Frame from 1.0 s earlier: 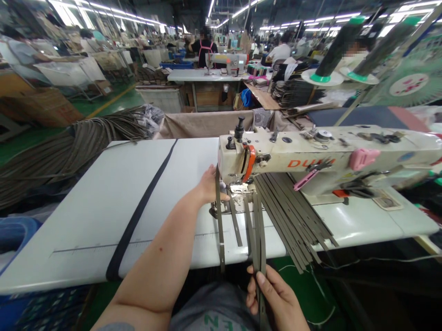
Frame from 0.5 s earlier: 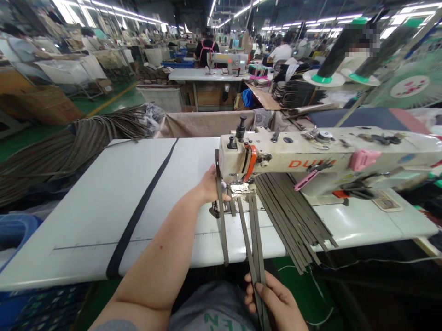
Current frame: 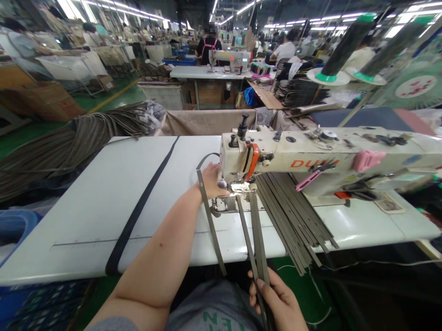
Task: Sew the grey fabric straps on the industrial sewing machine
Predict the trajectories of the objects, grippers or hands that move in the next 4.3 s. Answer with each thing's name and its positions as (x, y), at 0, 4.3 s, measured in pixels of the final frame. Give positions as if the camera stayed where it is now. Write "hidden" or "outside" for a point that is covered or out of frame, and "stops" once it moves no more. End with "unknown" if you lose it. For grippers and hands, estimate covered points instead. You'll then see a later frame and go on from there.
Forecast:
grey fabric strap: (248, 241) (211, 205)

